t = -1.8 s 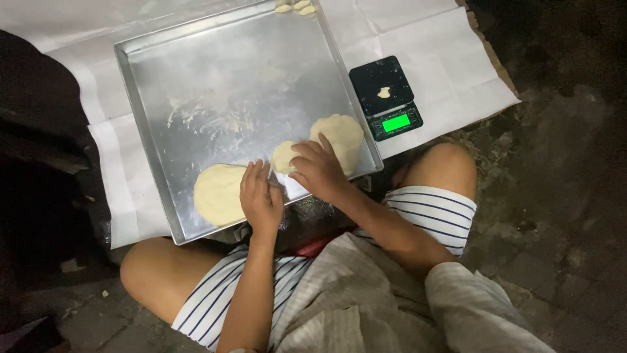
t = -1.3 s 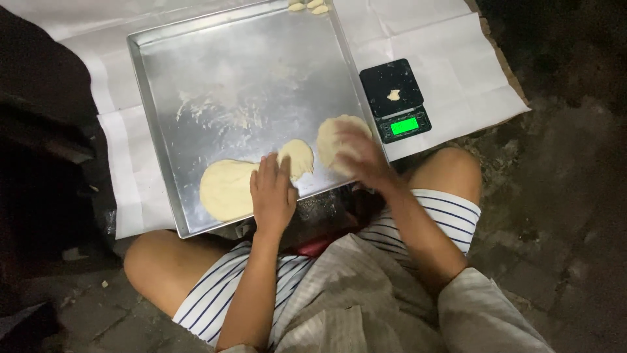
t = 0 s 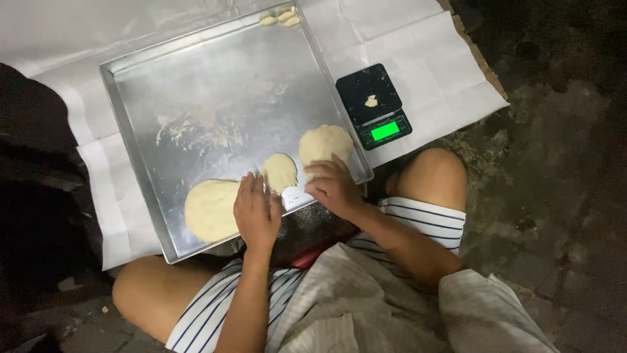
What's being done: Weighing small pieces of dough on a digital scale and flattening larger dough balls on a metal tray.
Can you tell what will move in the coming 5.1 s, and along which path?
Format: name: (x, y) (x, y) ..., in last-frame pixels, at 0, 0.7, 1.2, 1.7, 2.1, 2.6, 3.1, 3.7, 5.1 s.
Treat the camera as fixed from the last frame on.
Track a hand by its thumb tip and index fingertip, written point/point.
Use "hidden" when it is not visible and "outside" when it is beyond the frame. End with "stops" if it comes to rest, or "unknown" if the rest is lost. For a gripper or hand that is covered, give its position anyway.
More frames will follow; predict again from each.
left hand: (272, 194)/(261, 175) (272, 194)/(264, 178) (272, 194)/(265, 178) (273, 195)/(266, 180) (275, 194)/(268, 179) (275, 195)/(269, 179) (289, 199)/(301, 200) (293, 247)/(322, 203) (316, 272)/(334, 211)
right hand: (304, 189)/(308, 190) (308, 181)/(314, 185) (307, 186)/(317, 182) (381, 122)/(380, 125) (367, 112)/(379, 99) (365, 105)/(372, 100) (291, 230)/(292, 215) (326, 257)/(323, 187) (342, 249)/(337, 182)

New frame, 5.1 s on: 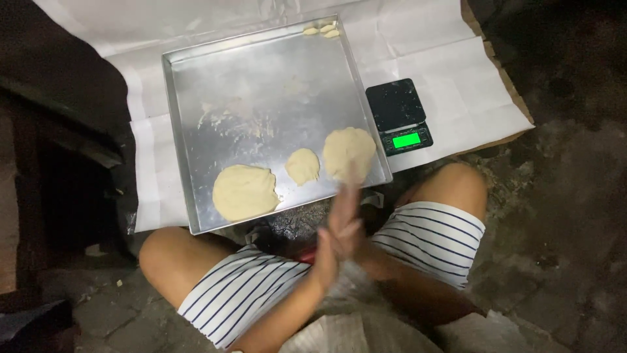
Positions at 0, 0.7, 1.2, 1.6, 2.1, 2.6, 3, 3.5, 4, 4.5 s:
small pale dough piece: hidden hidden hidden hidden hidden hidden (355, 191) (312, 107) hidden hidden
left hand: (330, 240)/(352, 193) (311, 209)/(329, 172) (352, 224)/(347, 174) (357, 209)/(350, 170) (368, 221)/(361, 174) (348, 196)/(335, 159) (357, 200)/(351, 179) (314, 116)/(311, 108) (288, 44)/(288, 40) (294, 39)/(292, 37)
right hand: (356, 225)/(358, 166) (362, 211)/(369, 176) (367, 198)/(365, 167) (354, 205)/(348, 179) (382, 189)/(369, 165) (371, 184)/(335, 175) (391, 168)/(348, 158) (463, 145)/(462, 129) (436, 127)/(439, 116) (424, 127)/(430, 119)

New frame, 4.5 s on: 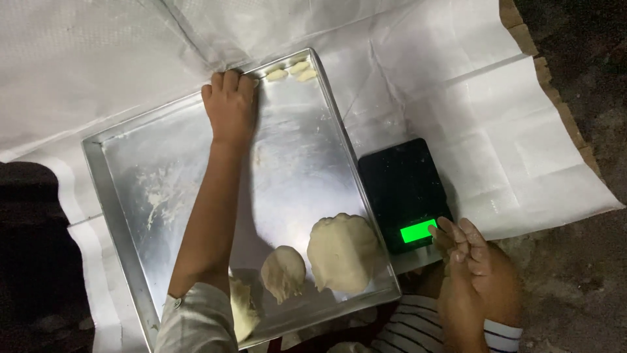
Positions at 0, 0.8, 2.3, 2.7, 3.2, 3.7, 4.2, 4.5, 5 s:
left hand: (254, 84)/(250, 82) (254, 86)/(250, 80) outside outside outside outside/(273, 342) outside/(271, 339) (276, 348)/(270, 333) (275, 339)/(275, 328)
right hand: (453, 251)/(462, 219) (450, 258)/(454, 224) (343, 302)/(345, 295) (317, 330)/(317, 322) (295, 305)/(287, 296) (296, 288)/(292, 274) (296, 310)/(292, 307) (294, 302)/(292, 300) (303, 301)/(294, 296)

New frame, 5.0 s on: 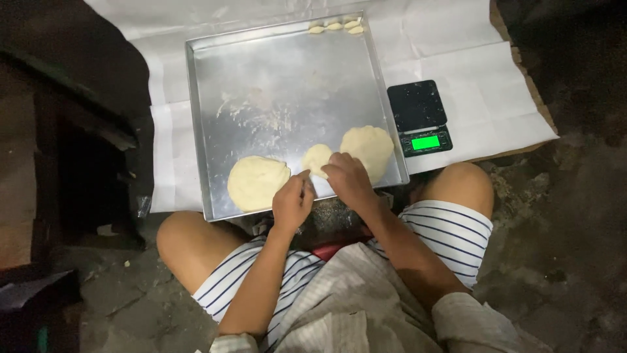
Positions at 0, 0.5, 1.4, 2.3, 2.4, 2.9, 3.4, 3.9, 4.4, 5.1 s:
small pale dough piece: hidden hidden (335, 176) (410, 106) (410, 109) (421, 105) stops
left hand: (307, 186)/(309, 177) (313, 176)/(316, 165) (313, 170)/(315, 161) (318, 170)/(310, 154) (318, 170)/(310, 153) (318, 169)/(310, 153) (317, 169)/(309, 153) (316, 168)/(309, 154) (308, 163)/(308, 161) (311, 172)/(311, 173)
right hand: (327, 179)/(321, 171) (325, 181)/(323, 172) (344, 179)/(343, 170) (418, 110)/(426, 88) (418, 111)/(427, 92) (427, 105)/(436, 87) (428, 105)/(434, 89) (441, 104)/(448, 98) (351, 182)/(350, 180) (362, 165)/(364, 161)

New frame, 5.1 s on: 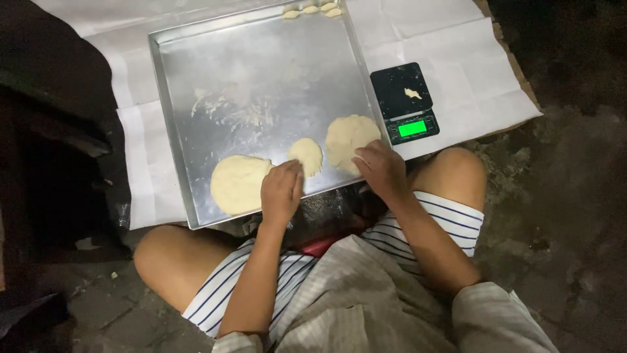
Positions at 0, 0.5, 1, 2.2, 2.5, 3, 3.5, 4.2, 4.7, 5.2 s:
left hand: (301, 171)/(301, 171) (306, 170)/(304, 168) (305, 170)/(304, 167) (321, 172)/(317, 164) (462, 317)/(485, 301) (326, 299)/(356, 294) (308, 188)/(311, 186) (314, 178)/(312, 187) (316, 176)/(311, 192) (314, 178)/(313, 183)
right hand: (352, 158)/(355, 154) (338, 157)/(342, 160) (356, 156)/(351, 151) (334, 170)/(331, 156) (335, 167)/(336, 154) (344, 165)/(350, 165) (341, 163)/(349, 167) (427, 87)/(422, 95) (413, 86)/(417, 88) (431, 78)/(445, 74)

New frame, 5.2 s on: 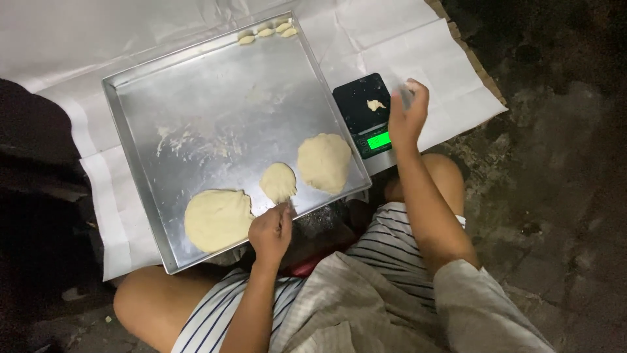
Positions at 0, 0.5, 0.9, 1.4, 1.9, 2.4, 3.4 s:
small pale dough piece: (375, 105) (375, 105) (375, 105) (375, 105) (375, 105) (371, 110) (281, 235)
left hand: (286, 207)/(286, 211) (282, 206)/(283, 213) (252, 215)/(253, 224) (271, 212)/(273, 217) (277, 212)/(278, 223) (281, 211)/(281, 226) (273, 213)/(274, 204)
right hand: (388, 93)/(401, 88) (311, 196)/(303, 189) (301, 189)/(300, 187) (361, 133)/(366, 123) (365, 118)/(378, 107) (367, 114)/(374, 96) (284, 256)/(300, 219)

